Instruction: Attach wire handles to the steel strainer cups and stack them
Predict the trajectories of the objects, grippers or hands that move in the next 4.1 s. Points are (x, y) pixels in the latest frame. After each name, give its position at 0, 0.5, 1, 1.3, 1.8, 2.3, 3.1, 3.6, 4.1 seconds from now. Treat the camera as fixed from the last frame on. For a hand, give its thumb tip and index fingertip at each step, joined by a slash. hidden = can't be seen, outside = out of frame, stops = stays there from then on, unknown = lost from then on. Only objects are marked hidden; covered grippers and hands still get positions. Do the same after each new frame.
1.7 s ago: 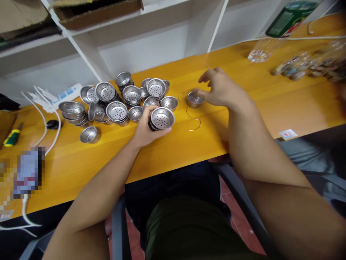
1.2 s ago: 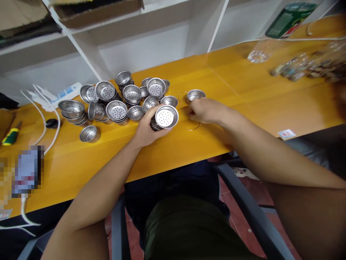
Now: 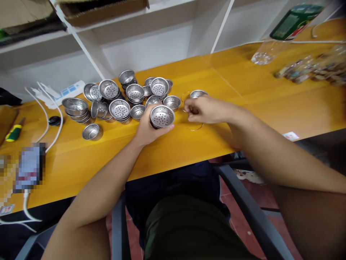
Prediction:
perforated steel strainer cup: (162, 117) (159, 114) (159, 113) (158, 112) (158, 111) (155, 112) (155, 112) (156, 110) (154, 109)
thin curved wire handle: (185, 110) (162, 101) (163, 103) (165, 104) (163, 103) (162, 110) (163, 112) (163, 110) hidden
left hand: (174, 128)/(163, 107) (165, 125)/(159, 104) (172, 123)/(161, 105) (172, 122)/(159, 103) (173, 124)/(158, 102) (168, 119)/(159, 108) (169, 121)/(160, 105) (168, 121)/(157, 99) (166, 120)/(153, 97)
right hand: (189, 117)/(189, 115) (156, 99)/(162, 100) (160, 108)/(161, 103) (164, 107)/(163, 105) (161, 107)/(160, 103) (161, 114)/(163, 111) (163, 121)/(166, 113) (164, 118)/(162, 103) (164, 115)/(161, 108)

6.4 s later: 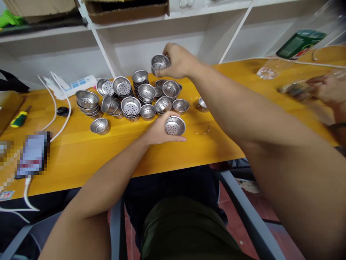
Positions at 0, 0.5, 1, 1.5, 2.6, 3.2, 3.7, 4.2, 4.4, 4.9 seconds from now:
perforated steel strainer cup: (160, 65) (172, 70) (188, 82) stops
perforated steel strainer cup: (175, 126) (176, 124) (175, 121) (174, 117) (169, 110) (165, 111) stops
thin curved wire handle: (204, 132) (204, 132) (204, 132) (204, 132) (196, 86) (175, 104) (175, 107) (173, 106) (173, 105) (174, 112)
left hand: (185, 143)/(179, 118) (181, 136)/(177, 113) (178, 131)/(177, 110) (178, 127)/(173, 106) (178, 123)/(166, 99) (179, 125)/(163, 101) (179, 128)/(163, 101) (180, 127)/(164, 103) (180, 126)/(165, 104) (180, 126)/(168, 105)
right hand: (158, 78)/(165, 61) (164, 72)/(176, 76) (190, 75)/(200, 76) (213, 121)/(211, 118) (189, 91)/(192, 89) (167, 107)/(168, 105) (170, 109)/(167, 108) (168, 107)/(168, 106) (168, 108)/(168, 105) (176, 124)/(176, 116)

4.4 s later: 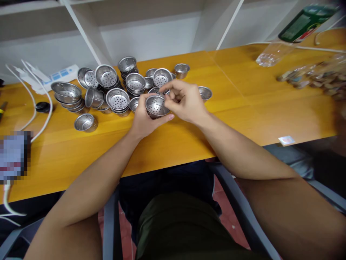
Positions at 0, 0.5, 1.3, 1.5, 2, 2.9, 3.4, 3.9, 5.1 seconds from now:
perforated steel strainer cup: (157, 106) (157, 106) (156, 105) (156, 105) (155, 104) (211, 55) (204, 77) (204, 76) hidden
perforated steel strainer cup: (205, 94) (205, 94) (205, 94) (205, 94) (205, 94) (205, 94) (205, 94) (201, 93) (206, 78)
thin curved wire handle: (163, 97) (163, 105) (162, 105) hidden hidden hidden hidden hidden hidden
left hand: (172, 121)/(156, 96) (172, 121)/(159, 98) (170, 119)/(158, 96) (172, 117)/(157, 94) (170, 118)/(153, 94) (172, 117)/(164, 103) stops
right hand: (158, 101)/(159, 98) (166, 119)/(167, 109) (162, 120)/(165, 110) (162, 117)/(162, 102) (160, 120)/(154, 113) (198, 65)/(213, 66) (195, 80)/(208, 79) (192, 101)/(194, 86) (191, 103)/(193, 101)

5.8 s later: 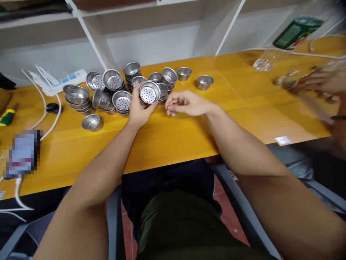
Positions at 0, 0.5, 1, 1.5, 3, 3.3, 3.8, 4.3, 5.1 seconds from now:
perforated steel strainer cup: (149, 92) (149, 93) (152, 97) (153, 101) (157, 102) (156, 104) (155, 102) (156, 102) (154, 99)
left hand: (160, 102)/(145, 84) (159, 104)/(144, 83) (163, 109)/(146, 87) (168, 115)/(152, 89) (169, 114)/(155, 92) (166, 115)/(158, 96) (169, 114)/(157, 93) (169, 116)/(156, 93) (167, 112)/(152, 87)
right hand: (167, 110)/(168, 107) (163, 105)/(167, 102) (165, 88)/(167, 88) (158, 98)/(162, 95) (159, 97)/(159, 97) (167, 113)/(165, 110) (160, 115)/(164, 108) (158, 116)/(163, 111) (160, 109)/(159, 105)

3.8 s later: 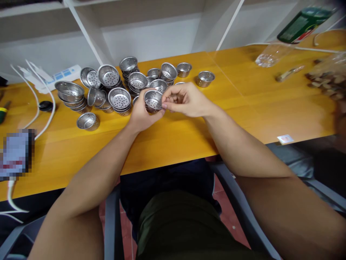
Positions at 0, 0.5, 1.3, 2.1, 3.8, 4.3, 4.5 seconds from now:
perforated steel strainer cup: (154, 100) (154, 100) (152, 95) (209, 77) (201, 91) stops
perforated steel strainer cup: (169, 71) (169, 71) (169, 71) (169, 71) (186, 53) (176, 65) (182, 58)
left hand: (168, 112)/(155, 89) (168, 114)/(155, 90) (165, 109)/(150, 83) (171, 124)/(172, 108) (171, 126)/(172, 119) stops
right hand: (159, 113)/(163, 105) (157, 114)/(161, 109) (158, 107)/(158, 102) (199, 80)/(205, 72) (174, 57)/(172, 58) (163, 71)/(169, 61) (170, 64)/(171, 52)

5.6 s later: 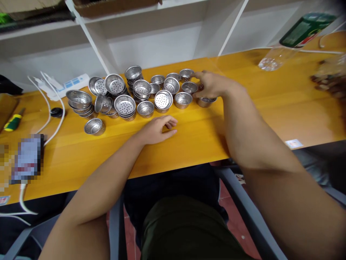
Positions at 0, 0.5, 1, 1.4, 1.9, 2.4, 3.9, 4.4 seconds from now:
short stack of steel strainer cups: (163, 100) (160, 98) (164, 100) (160, 95) (159, 95) (167, 89) stops
small steel strainer cup: (145, 109) (145, 109) (145, 109) (145, 109) (143, 108) (150, 93) stops
stack of perforated steel strainer cups: (124, 106) (124, 106) (124, 106) (124, 106) (125, 107) (131, 89) (129, 93) (129, 93)
stack of steel strainer cups: (142, 90) (142, 90) (142, 90) (142, 90) (142, 90) (140, 78) stops
leaning stack of steel strainer cups: (79, 100) (79, 100) (79, 100) (79, 100) (79, 100) (79, 100) (78, 97) (47, 75)
left hand: (176, 132)/(176, 125) (174, 135)/(176, 129) (147, 153)/(147, 144) (116, 144)/(112, 135) (132, 129)/(132, 122) (141, 120)/(139, 107) (93, 102)/(78, 99) (65, 80)/(47, 82)
right hand: (192, 97)/(185, 81) (157, 108)/(151, 108) (156, 126)/(151, 121) (156, 121)/(150, 107) (146, 136)/(134, 123) (151, 119)/(146, 103) (175, 107)/(176, 106) (175, 107)/(176, 106)

